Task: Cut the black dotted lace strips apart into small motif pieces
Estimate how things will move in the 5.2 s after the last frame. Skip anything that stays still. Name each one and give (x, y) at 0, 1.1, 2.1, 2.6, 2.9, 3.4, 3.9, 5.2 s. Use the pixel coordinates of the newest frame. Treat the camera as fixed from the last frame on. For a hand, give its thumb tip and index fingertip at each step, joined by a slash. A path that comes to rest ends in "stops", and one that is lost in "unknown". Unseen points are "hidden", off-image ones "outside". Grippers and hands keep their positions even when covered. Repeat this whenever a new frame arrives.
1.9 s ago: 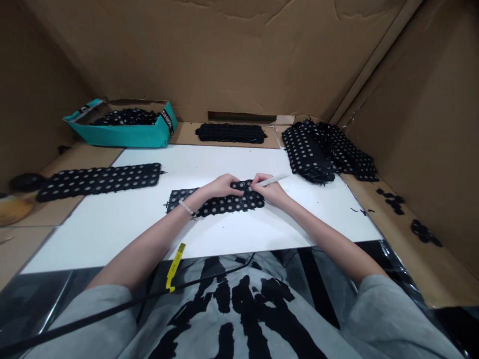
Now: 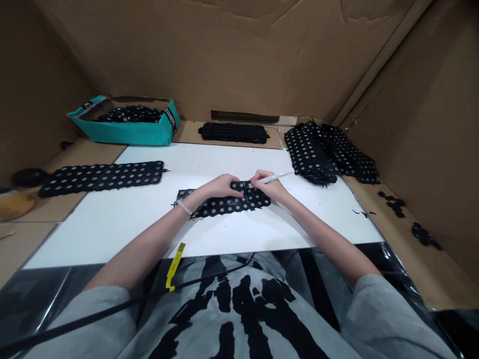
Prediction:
black dotted lace strip: (225, 201) (230, 202) (228, 200) (234, 201) (233, 202) (232, 201) (233, 202) (237, 200)
white pen-shaped craft knife: (272, 177) (270, 178) (264, 182) (272, 174) (266, 179) (263, 181) (266, 182) (262, 181)

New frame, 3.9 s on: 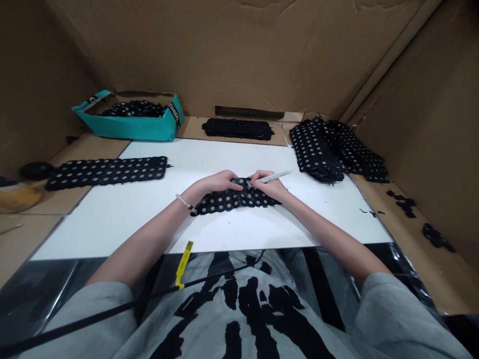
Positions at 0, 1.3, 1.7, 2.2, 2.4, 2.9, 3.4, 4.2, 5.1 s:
black dotted lace strip: (236, 197) (240, 196) (240, 195) (242, 194) (241, 194) (244, 195) stops
white pen-shaped craft knife: (270, 177) (266, 177) (268, 175) (269, 175) (268, 177) (268, 174) (258, 184) (264, 175) (265, 177)

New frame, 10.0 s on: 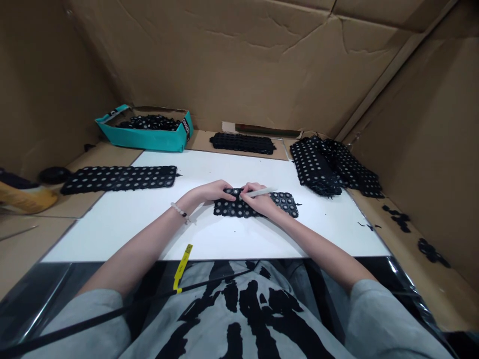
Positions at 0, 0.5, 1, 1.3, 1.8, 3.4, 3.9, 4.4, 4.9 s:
white pen-shaped craft knife: (258, 192) (262, 181) (252, 184) (251, 185) (248, 189) hidden (240, 186) (238, 188) (243, 184)
left hand: (236, 201)/(231, 200) (233, 194)/(232, 192) (231, 194)/(226, 194) (232, 191)/(226, 193) (227, 197)/(225, 194) (219, 194)/(215, 196) (219, 196)/(213, 195) (220, 195)/(215, 196) (217, 201)/(207, 198)
right hand: (242, 194)/(244, 197) (245, 187)/(247, 190) (235, 186)/(238, 190) (236, 185)/(239, 189) (233, 189)/(235, 192) unknown

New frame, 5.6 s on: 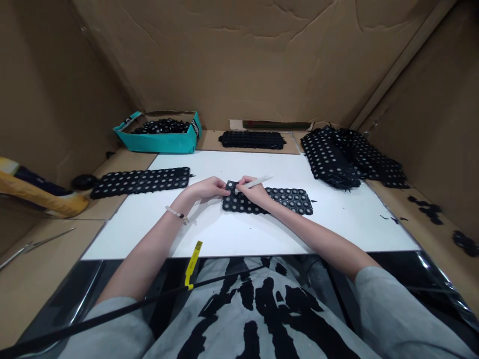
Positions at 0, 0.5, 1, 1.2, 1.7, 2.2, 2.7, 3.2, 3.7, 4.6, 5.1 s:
white pen-shaped craft knife: (254, 182) (252, 183) (253, 185) (253, 185) (253, 186) (254, 187) (254, 188) (254, 187) (259, 185) stops
left hand: (233, 195)/(221, 195) (233, 196)/(223, 194) (230, 199)/(221, 196) (230, 199)/(221, 196) (230, 199)/(221, 196) (230, 201)/(222, 198) (230, 200)/(222, 198) (230, 200)/(222, 198) (231, 200)/(223, 198) (236, 193)/(232, 193) (239, 194)/(237, 194)

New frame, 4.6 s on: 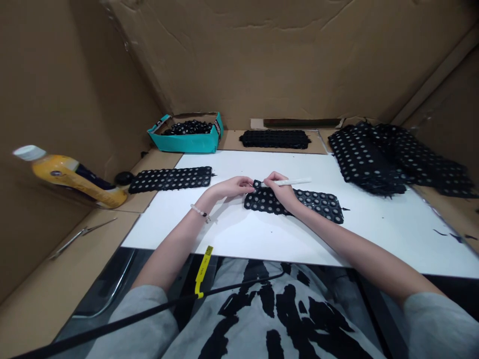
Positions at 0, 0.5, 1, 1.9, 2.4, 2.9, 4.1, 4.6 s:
left hand: (257, 192)/(252, 192) (261, 193)/(258, 193) (248, 199)/(238, 196) (250, 196)/(245, 196) (258, 194)/(253, 194) (257, 195)/(251, 195) (260, 200)/(253, 197) (264, 192)/(262, 188)

